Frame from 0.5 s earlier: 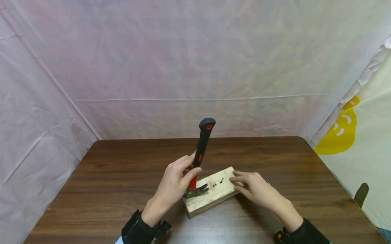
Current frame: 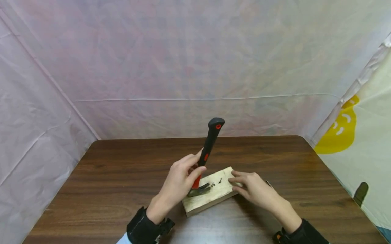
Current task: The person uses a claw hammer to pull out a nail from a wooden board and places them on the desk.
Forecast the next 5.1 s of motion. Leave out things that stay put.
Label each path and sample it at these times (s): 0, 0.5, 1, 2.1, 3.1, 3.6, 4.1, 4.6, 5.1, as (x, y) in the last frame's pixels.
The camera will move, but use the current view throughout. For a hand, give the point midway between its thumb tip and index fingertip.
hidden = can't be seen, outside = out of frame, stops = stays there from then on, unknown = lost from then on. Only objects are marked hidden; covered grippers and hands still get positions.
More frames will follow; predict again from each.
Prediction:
claw hammer with black and red handle: (205, 157) (210, 157) (212, 158) (211, 159) (214, 156) (217, 156) (215, 157) (210, 159) (206, 161)
left hand: (204, 159) (211, 158) (213, 160) (212, 162) (215, 160) (219, 160) (217, 160) (212, 163) (209, 165)

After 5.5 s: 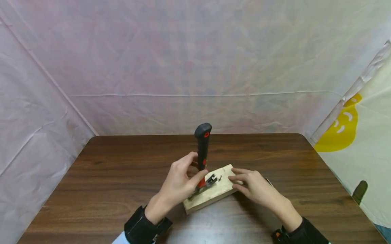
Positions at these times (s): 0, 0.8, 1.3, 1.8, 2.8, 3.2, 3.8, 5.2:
claw hammer with black and red handle: (202, 161) (200, 162) (194, 164) (189, 164) (182, 166) (181, 165) (182, 161) (187, 160)
steel nail: (213, 179) (213, 179) (213, 179) (212, 178) (212, 180) (212, 182) (215, 185) (223, 182)
left hand: (206, 166) (204, 167) (198, 168) (195, 169) (190, 170) (189, 170) (190, 166) (195, 165)
right hand: (228, 181) (228, 180) (228, 181) (228, 180) (216, 178) (213, 180) (212, 185) (218, 182)

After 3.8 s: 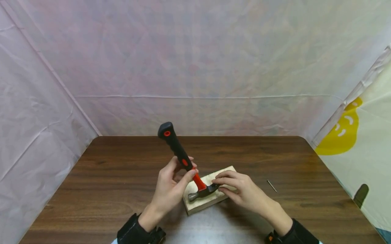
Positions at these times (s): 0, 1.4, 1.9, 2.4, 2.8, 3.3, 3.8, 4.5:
steel nail: (217, 186) (225, 184) (238, 172) hidden hidden hidden hidden hidden
right hand: (214, 185) (221, 183) (235, 172) (247, 178) (255, 184) (260, 184) (262, 184) (244, 178)

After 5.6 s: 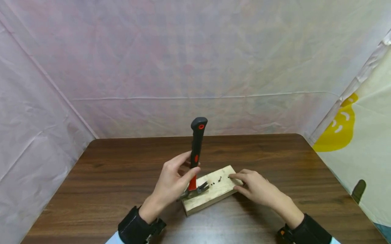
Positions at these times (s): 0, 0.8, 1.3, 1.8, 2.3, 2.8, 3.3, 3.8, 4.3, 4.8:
claw hammer with black and red handle: (195, 158) (201, 157) (204, 156) (207, 156) (207, 155) (210, 155) (212, 155) (215, 156) stops
pale wooden board: (211, 190) (208, 190) (204, 191) stops
left hand: (199, 161) (205, 159) (206, 159) (210, 159) (210, 158) (211, 157) (214, 155) (216, 156) stops
right hand: (229, 181) (225, 183) (222, 185) stops

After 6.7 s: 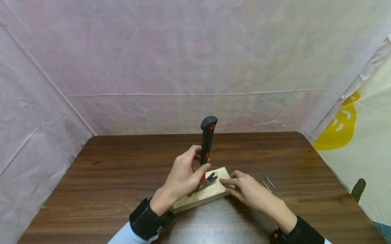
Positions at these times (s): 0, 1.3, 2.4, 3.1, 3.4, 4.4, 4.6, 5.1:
claw hammer with black and red handle: (205, 156) (195, 156) (184, 160) (180, 161) (178, 160) (185, 158) (187, 160) (189, 160)
steel nail: (213, 177) (212, 175) (210, 175) (211, 179) (210, 179) (218, 182) (220, 183) (226, 182)
left hand: (208, 158) (200, 159) (192, 163) (187, 163) (186, 163) (194, 162) (196, 162) (197, 163)
right hand: (220, 184) (221, 184) (220, 185) (220, 178) (218, 177) (216, 182) (217, 183) (222, 179)

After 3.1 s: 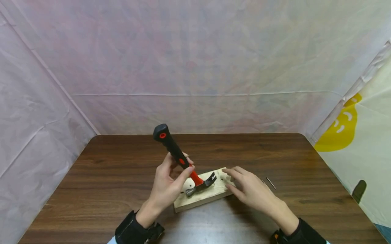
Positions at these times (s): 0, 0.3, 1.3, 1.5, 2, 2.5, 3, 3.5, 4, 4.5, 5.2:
claw hammer with black and red handle: (182, 160) (181, 160) (188, 158) (189, 159) (192, 159) (191, 161) (191, 162) (191, 162) (192, 162) (193, 162) (203, 166)
steel nail: (213, 178) (212, 178) (220, 182) (221, 182) (228, 181) (239, 180) hidden hidden hidden hidden (274, 184)
left hand: (190, 163) (188, 163) (196, 161) (198, 162) (200, 162) (198, 164) (198, 164) (199, 164) (199, 164) (200, 165) (209, 169)
right hand: (222, 178) (219, 176) (217, 182) (219, 182) (224, 179) (236, 179) (255, 188) (262, 185) (265, 183) (265, 178) (230, 171)

